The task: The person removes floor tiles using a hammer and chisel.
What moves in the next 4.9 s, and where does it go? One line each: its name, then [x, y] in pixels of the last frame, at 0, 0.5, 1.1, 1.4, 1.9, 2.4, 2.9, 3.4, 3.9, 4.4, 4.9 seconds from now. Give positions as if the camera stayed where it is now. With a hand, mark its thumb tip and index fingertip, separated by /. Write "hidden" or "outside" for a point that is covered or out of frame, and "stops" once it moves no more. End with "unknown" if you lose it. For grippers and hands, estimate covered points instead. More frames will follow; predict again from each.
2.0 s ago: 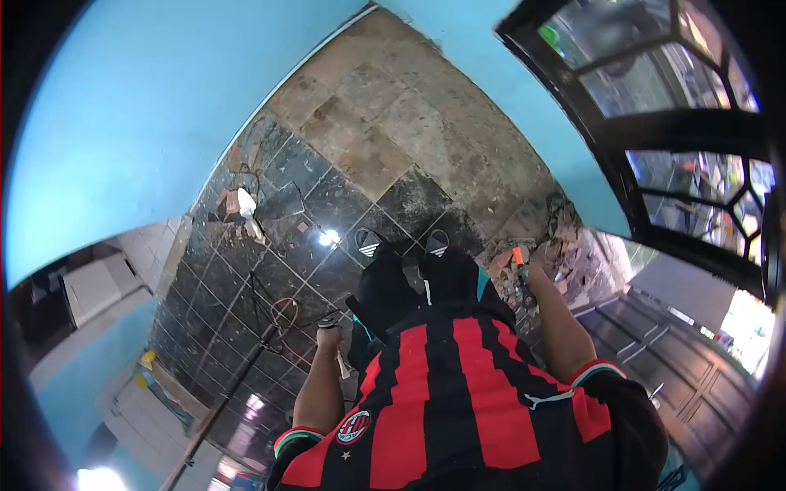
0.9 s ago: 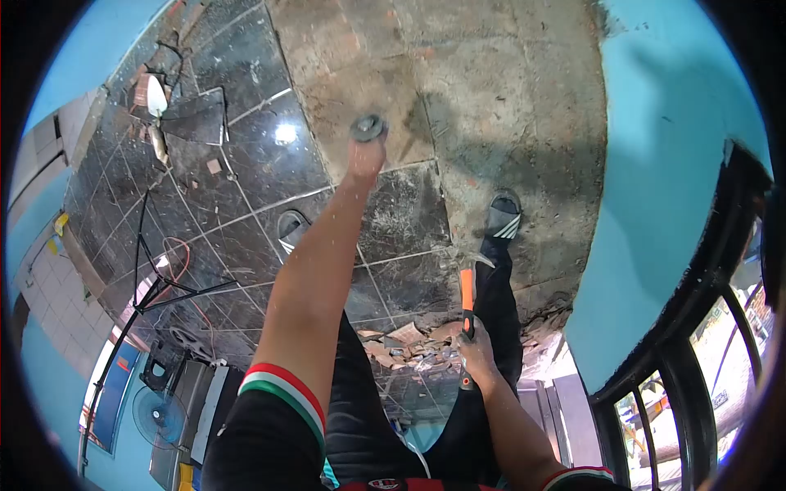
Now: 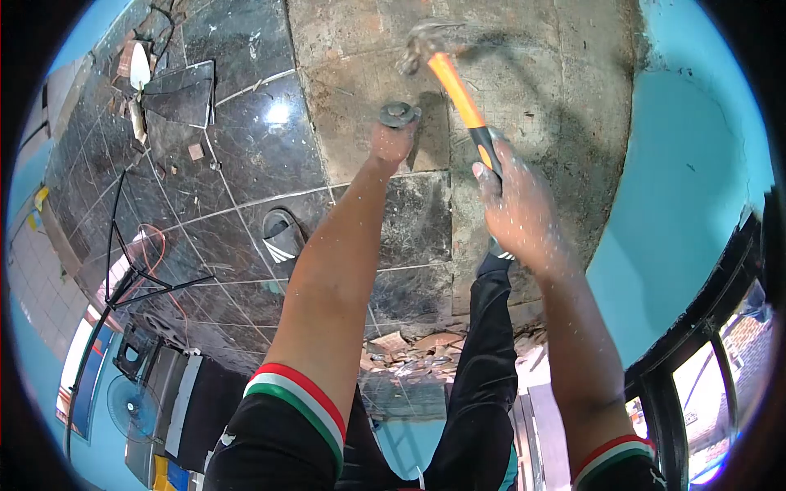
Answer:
claw hammer with orange and black handle: [467, 110] outside [462, 150] [420, 158] [353, 124] [349, 35] [396, 169] [334, 136] [282, 32] [363, 142] [483, 232]
chisel with round hand guard: [397, 117] [399, 115] [353, 123] [322, 133] [342, 129] [340, 126] [315, 132] [319, 131] [319, 130] [319, 131] [386, 117]
left hand: [417, 121]/[412, 116] [416, 117]/[411, 113] [374, 120]/[373, 120] [345, 132]/[341, 126] [359, 126]/[355, 122] [360, 125]/[356, 122] [333, 131]/[332, 127] [337, 130]/[336, 126] [336, 131]/[335, 126] [337, 132]/[336, 127] [401, 119]/[394, 114]
right hand: [485, 172]/[493, 145] [490, 7]/outside [470, 191]/[478, 176] [429, 197]/[438, 174] [376, 161]/[382, 130] [353, 90]/[359, 45] [403, 208]/[416, 186] [347, 180]/[359, 141] [226, 31]/outside [374, 185]/[387, 151] [483, 263]/[495, 242]

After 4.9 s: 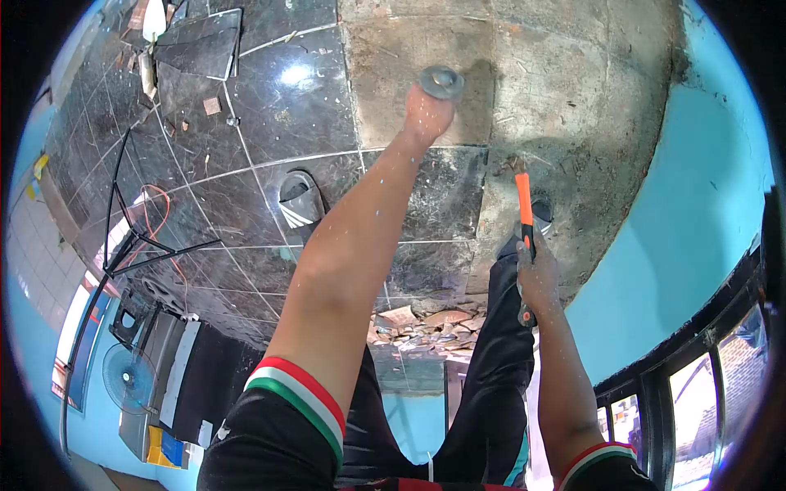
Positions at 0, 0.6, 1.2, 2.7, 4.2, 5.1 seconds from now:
claw hammer with orange and black handle: [526, 215] [518, 138] [599, 36] [521, 110] [572, 163] [589, 98]
chisel with round hand guard: [440, 83] [408, 85] [414, 83] [435, 83] [455, 90] [467, 94]
left hand: [456, 88]/[448, 82] [431, 87]/[427, 85] [435, 86]/[431, 84] [457, 87]/[452, 82] [475, 92]/[471, 90] [490, 99]/[482, 95]
right hand: [523, 247]/[535, 227] [516, 184]/[525, 158] outside [534, 158]/[538, 123] [572, 208]/[577, 188] [575, 149]/[584, 116]

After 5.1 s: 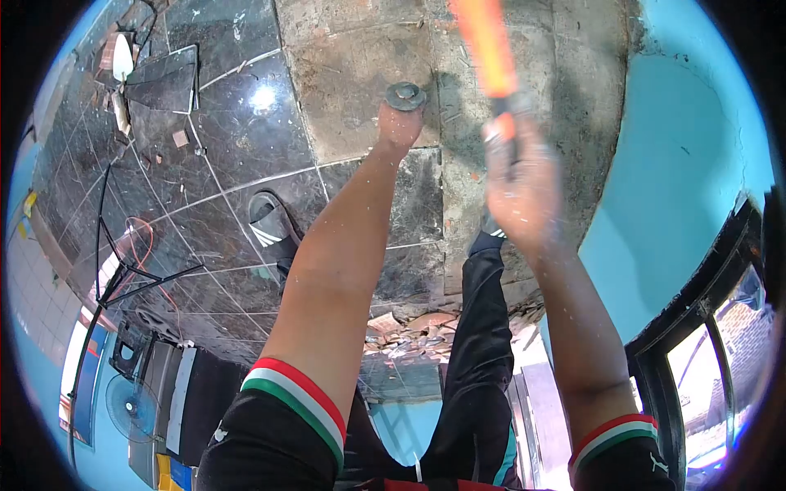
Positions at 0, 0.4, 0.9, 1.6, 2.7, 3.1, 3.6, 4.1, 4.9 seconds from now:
claw hammer with orange and black handle: [497, 76] [494, 133] [440, 156] [358, 62] [407, 161] [396, 147] [328, 133] [337, 120] [432, 147]
chisel with round hand guard: [404, 98] [375, 95] [341, 106] [345, 105] [302, 119] [311, 118] [308, 118] [310, 116] [328, 109]
left hand: [426, 99]/[419, 96] [396, 94]/[392, 92] [362, 105]/[355, 99] [364, 106]/[358, 101] [321, 116]/[320, 112] [328, 114]/[324, 109] [327, 113]/[324, 105] [325, 116]/[322, 109] [348, 108]/[343, 103]
right hand: [490, 131]/[497, 95] [495, 179]/[502, 162] [447, 199]/[457, 173] [397, 111]/[395, 67] [414, 204]/[425, 193] [405, 192]/[417, 165] [356, 180]/[358, 139] [358, 164]/[371, 138] [439, 191]/[448, 171]

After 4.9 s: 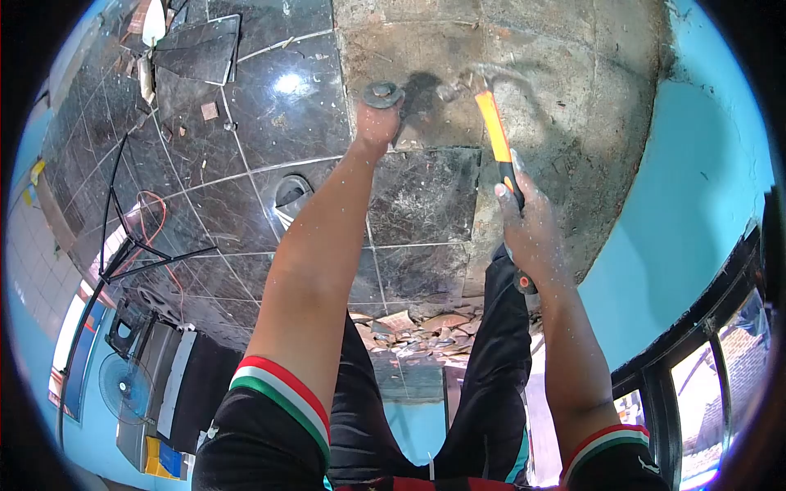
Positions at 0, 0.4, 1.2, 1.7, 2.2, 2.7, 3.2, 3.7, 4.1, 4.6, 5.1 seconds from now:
claw hammer with orange and black handle: [500, 146] [434, 119] [481, 130] [467, 159] [439, 138] [403, 92] [441, 13] [483, 118] [508, 143] [464, 109] [478, 130]
chisel with round hand guard: [382, 96] [386, 96] [382, 97] [338, 99] [350, 95] [359, 96] [359, 95] [362, 98] [397, 97] [403, 96] [392, 96]
left hand: [404, 97]/[398, 92] [408, 97]/[399, 83] [402, 99]/[397, 92] [360, 100]/[357, 95] [369, 99]/[366, 94] [379, 98]/[375, 91] [378, 98]/[375, 93] [386, 97]/[382, 92] [418, 97]/[413, 93] [424, 95]/[419, 87] [421, 99]/[418, 94]
right hand: [504, 189]/[510, 171] [459, 160]/[461, 124] [489, 172]/[496, 150] [473, 202]/[481, 191] [447, 184]/[459, 155] [427, 142]/[431, 103] [420, 45]/[436, 10] [489, 162]/[497, 139] [513, 185]/[519, 172] [489, 153]/[488, 119] [497, 172]/[503, 154]

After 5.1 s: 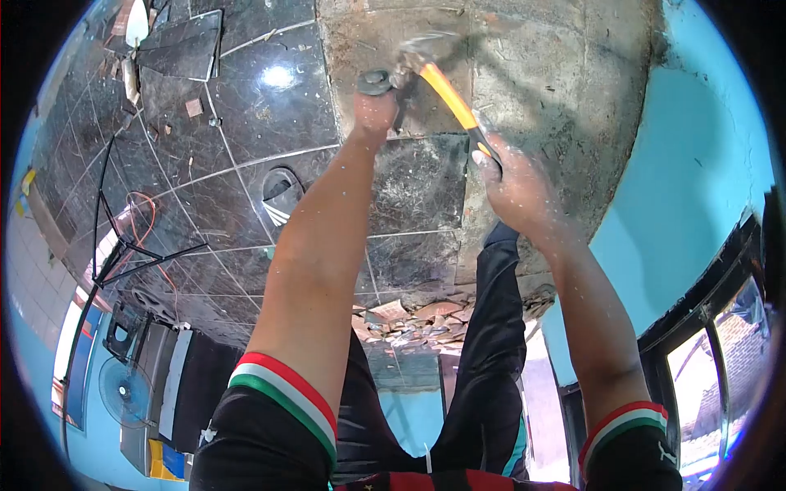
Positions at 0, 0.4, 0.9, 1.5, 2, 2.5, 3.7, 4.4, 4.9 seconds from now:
claw hammer with orange and black handle: [463, 115] [522, 151] [526, 127] [643, 72] [535, 120] [549, 127] [559, 133] [483, 118] [478, 36]
chisel with round hand guard: [376, 83] [407, 82] [417, 80] [424, 80] [430, 82] [440, 79] [435, 87] [388, 73] [387, 72]
left hand: [406, 86]/[403, 81] [430, 84]/[420, 78] [440, 82]/[432, 77] [442, 83]/[437, 76] [450, 84]/[443, 81] [461, 83]/[456, 79] [456, 88]/[454, 88] [410, 79]/[404, 73] [407, 79]/[401, 72]
right hand: [483, 158]/[490, 139] [524, 190]/[530, 177] [530, 171]/[536, 144] [595, 91]/[599, 50] [539, 164]/[540, 151] [553, 168]/[554, 151] [560, 170]/[566, 149] [492, 158]/[498, 131] [488, 73]/[494, 47]

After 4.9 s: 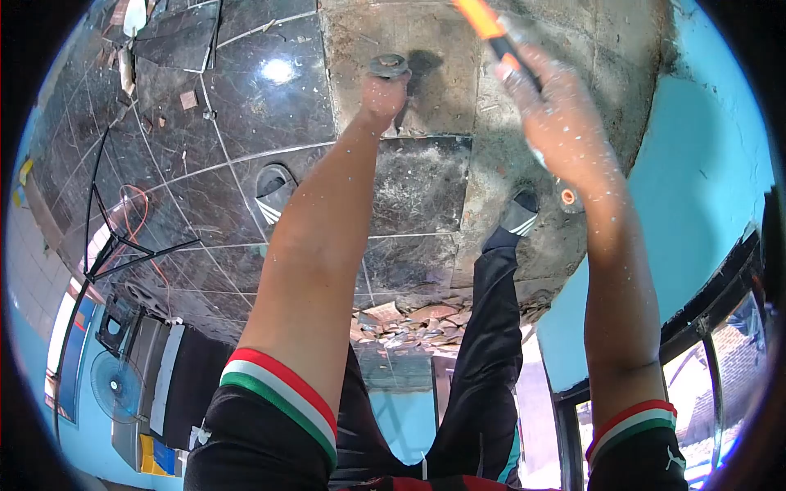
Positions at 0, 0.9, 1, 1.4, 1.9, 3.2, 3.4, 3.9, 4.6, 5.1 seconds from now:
claw hammer with orange and black handle: [491, 31] [455, 72] [465, 69] [517, 98] [531, 114] [563, 118] [577, 151] [581, 137] [628, 91] [567, 102]
chisel with round hand guard: [389, 68] [391, 71] [392, 70] hidden hidden [432, 88] [452, 88] [462, 69] [474, 77] [479, 78]
left hand: [410, 75]/[404, 68] [415, 78]/[411, 71] [412, 75]/[408, 70] [420, 89]/[416, 83] [441, 76]/[437, 75] [451, 91]/[445, 86] [475, 94]/[467, 90] [483, 77]/[477, 75] [493, 84]/[486, 79] [494, 88]/[488, 82]
right hand: [501, 71]/[507, 44] [472, 110]/[477, 85] [483, 107]/[489, 84] [519, 139]/[528, 116] [530, 154]/[536, 139] [559, 158]/[561, 143] [572, 183]/[572, 172] [577, 173]/[579, 150] [620, 122]/[621, 92] [575, 142]/[576, 115]

